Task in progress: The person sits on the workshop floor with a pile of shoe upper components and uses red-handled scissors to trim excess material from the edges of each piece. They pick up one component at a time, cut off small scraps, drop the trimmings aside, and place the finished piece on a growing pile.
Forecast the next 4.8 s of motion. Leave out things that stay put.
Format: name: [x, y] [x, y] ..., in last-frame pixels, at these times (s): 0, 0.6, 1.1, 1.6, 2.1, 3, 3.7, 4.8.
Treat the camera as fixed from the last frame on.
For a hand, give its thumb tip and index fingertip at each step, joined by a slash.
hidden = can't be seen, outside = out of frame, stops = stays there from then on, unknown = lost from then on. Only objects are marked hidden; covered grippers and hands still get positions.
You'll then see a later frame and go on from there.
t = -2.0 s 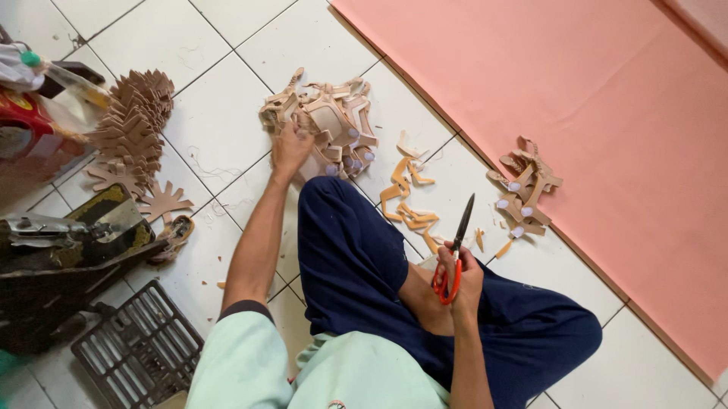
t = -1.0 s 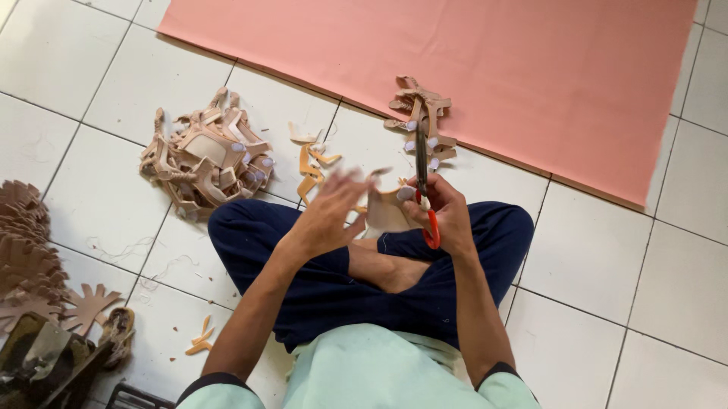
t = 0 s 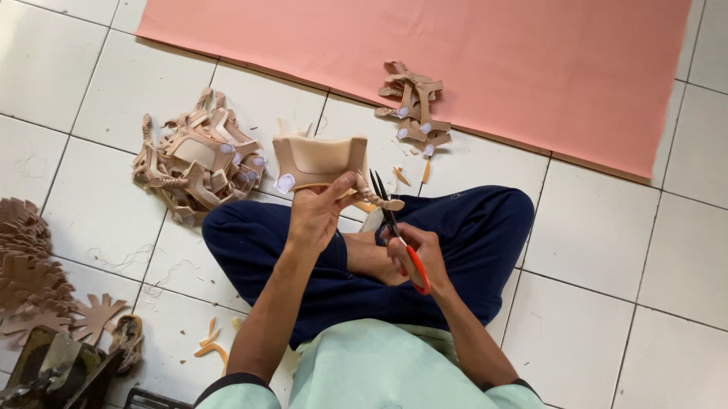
red-handled scissors: [395, 229] [396, 239] [397, 227] [399, 237] [406, 238] [390, 252] [387, 256] [388, 235]
tan sandal upper with braided strap: [323, 166] [326, 177] [350, 195] [322, 158] [337, 150] [365, 175] [358, 168] [369, 176]
left hand: [348, 176]/[351, 167] [351, 183]/[355, 178] [371, 203]/[378, 201] [340, 186]/[355, 187] [340, 183]/[341, 172] [345, 203]/[351, 167] [338, 190]/[350, 169] [366, 205]/[361, 170]
right hand: [389, 236]/[384, 239] [391, 249]/[385, 257] [395, 230]/[387, 245] [400, 243]/[387, 246] [402, 239]/[396, 254] [385, 260]/[381, 265] [384, 261]/[377, 268] [384, 239]/[368, 237]

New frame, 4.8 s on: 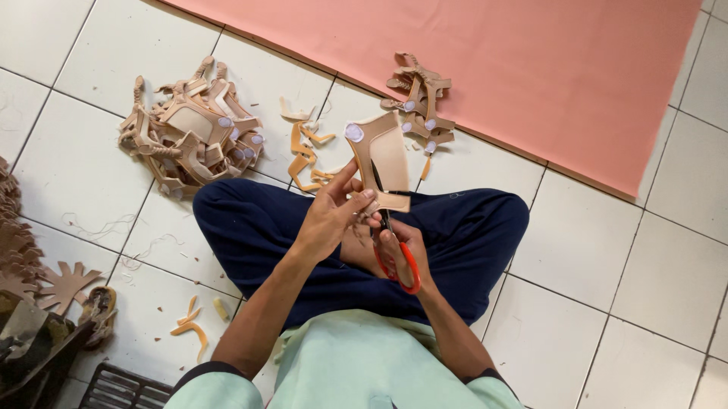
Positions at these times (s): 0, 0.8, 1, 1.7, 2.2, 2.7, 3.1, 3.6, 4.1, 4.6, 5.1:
red-handled scissors: [388, 227] [392, 237] [393, 241] [396, 223] [396, 216] [392, 221] [404, 222] [396, 241] [387, 235] [410, 229] [412, 224]
tan sandal upper with braided strap: [375, 166] [376, 180] [377, 185] [395, 198] [375, 182] [339, 192] [336, 164] [339, 182] [353, 197] [343, 151] [412, 121]
left hand: [369, 195]/[366, 159] [361, 176]/[360, 149] [351, 160]/[353, 142] [372, 189]/[371, 179] [350, 168]/[354, 163] [347, 165]/[342, 165] [347, 166]/[341, 134] [351, 191]/[345, 164] [351, 185]/[348, 179] [376, 173]/[390, 163] [347, 186]/[352, 181]
right hand: [385, 231]/[367, 227] [387, 235]/[381, 252] [387, 239]/[382, 257] [403, 229]/[377, 229] [397, 222]/[379, 231] [386, 225]/[377, 226] [399, 228]/[388, 230] [387, 254]/[389, 256] [389, 243]/[375, 248] [410, 227]/[395, 241] [414, 220]/[398, 236]

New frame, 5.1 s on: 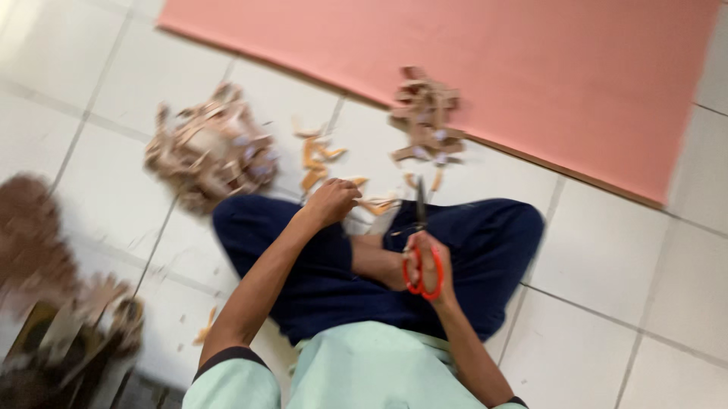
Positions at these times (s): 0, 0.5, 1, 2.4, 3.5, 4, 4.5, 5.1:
red-handled scissors: [422, 236] [387, 214] [383, 220] [426, 173] [390, 242] [429, 205] [432, 208] [400, 233]
tan sandal upper with braided strap: hidden [193, 170] [154, 145] [383, 180] [364, 193] [381, 212] [375, 186] [365, 205]
left hand: [358, 199]/[363, 194] [166, 157]/[170, 161] [189, 158]/[165, 146] [167, 114]/[89, 124] [355, 182]/[349, 176] [370, 200]/[367, 188] [349, 196]/[349, 181] [357, 208]/[359, 189]
right hand: [424, 233]/[409, 249] [387, 210]/[378, 228] [381, 219]/[377, 236] [403, 179]/[415, 173] [397, 238]/[378, 254] [404, 212]/[412, 201] [412, 200]/[429, 183] [383, 246]/[407, 221]

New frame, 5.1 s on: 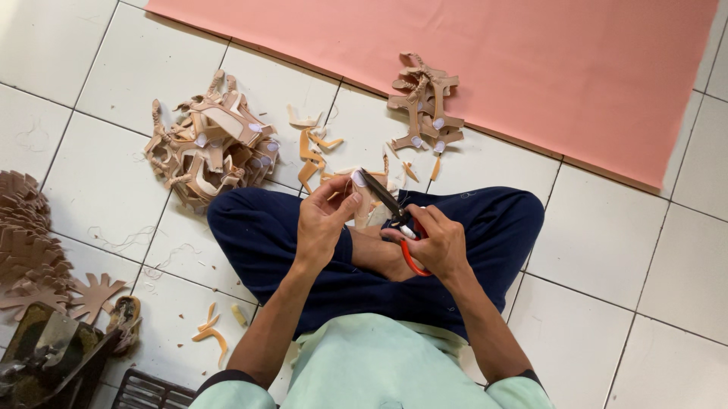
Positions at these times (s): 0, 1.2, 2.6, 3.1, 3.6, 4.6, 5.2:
red-handled scissors: [402, 222] [392, 237] [393, 241] [413, 200] [435, 198] [422, 199] [420, 205]
tan sandal upper with braided strap: [366, 193] [366, 187] [366, 188] [391, 191] [407, 187] [380, 187] [394, 200]
left hand: [358, 197]/[359, 177] [351, 193]/[353, 180] [354, 192]/[355, 178] [371, 194]/[373, 185] [307, 169]/[328, 183] [404, 207]/[396, 195] [391, 204]/[388, 189]
right hand: [384, 235]/[409, 209] [396, 242]/[381, 249] [401, 242]/[383, 259] [384, 203]/[395, 202] [407, 205]/[417, 197] [416, 209]/[403, 203] [415, 213]/[411, 217]

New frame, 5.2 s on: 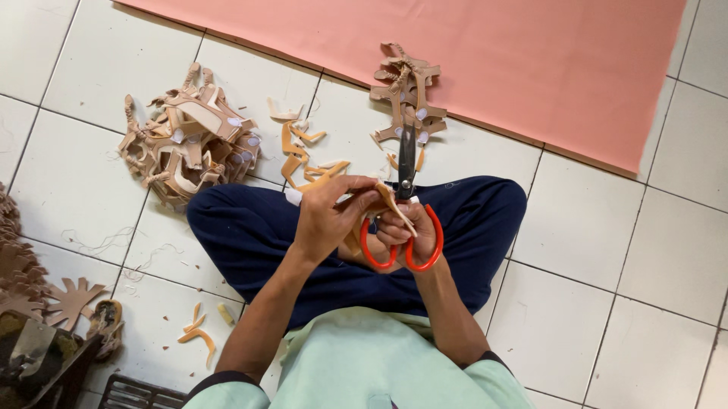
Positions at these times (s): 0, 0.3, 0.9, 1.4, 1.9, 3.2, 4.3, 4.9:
red-handled scissors: [404, 195] [408, 205] [408, 194] [397, 200] [397, 193] [434, 170] [417, 188] [385, 226]
tan sandal upper with braided strap: [378, 191] [373, 182] [385, 165] [378, 173] [359, 179] [390, 187] [384, 214] [353, 202]
left hand: [374, 194]/[371, 180] [370, 202]/[372, 188] [370, 198]/[371, 169] [359, 192]/[366, 187] [362, 189]/[374, 194] [391, 205]/[387, 205] [367, 175]/[369, 170] [340, 167]/[335, 160]
right hand: [399, 203]/[395, 208] [388, 214]/[386, 206] [408, 192]/[408, 198] [379, 211]/[381, 204] [384, 195]/[381, 196] [402, 171]/[409, 166] [384, 193]/[393, 184] [390, 221]/[381, 248]

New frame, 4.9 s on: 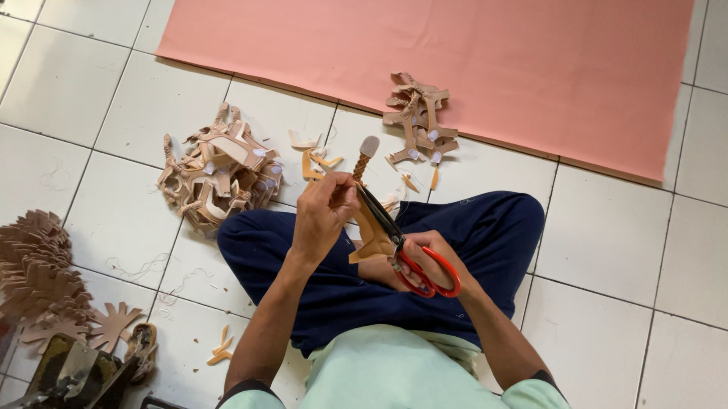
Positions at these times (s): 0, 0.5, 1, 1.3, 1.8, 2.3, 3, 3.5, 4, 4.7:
red-handled scissors: [402, 244] [404, 246] [415, 225] [436, 221] [428, 240] [463, 208] [443, 202] [399, 243] [403, 246] [402, 239]
tan sandal upper with braided strap: [370, 222] [371, 223] [383, 230] [402, 220] [391, 194] [397, 208] [387, 204] [331, 178] [325, 184] [349, 200]
left hand: [356, 189]/[351, 183] [358, 190]/[353, 185] [361, 187]/[359, 182] [295, 163]/[268, 141] [380, 194]/[376, 173] [349, 195]/[349, 180] [406, 231]/[407, 208] [361, 180]/[355, 173] [361, 187]/[351, 175] [367, 198]/[369, 187]
right hand: [406, 239]/[399, 266] [412, 243]/[398, 265] [396, 235]/[397, 231] [416, 227]/[415, 225] [409, 227]/[424, 216] [429, 216]/[442, 206] [412, 208]/[424, 202] [399, 247]/[391, 257] [403, 250]/[395, 261] [401, 241]/[393, 259]

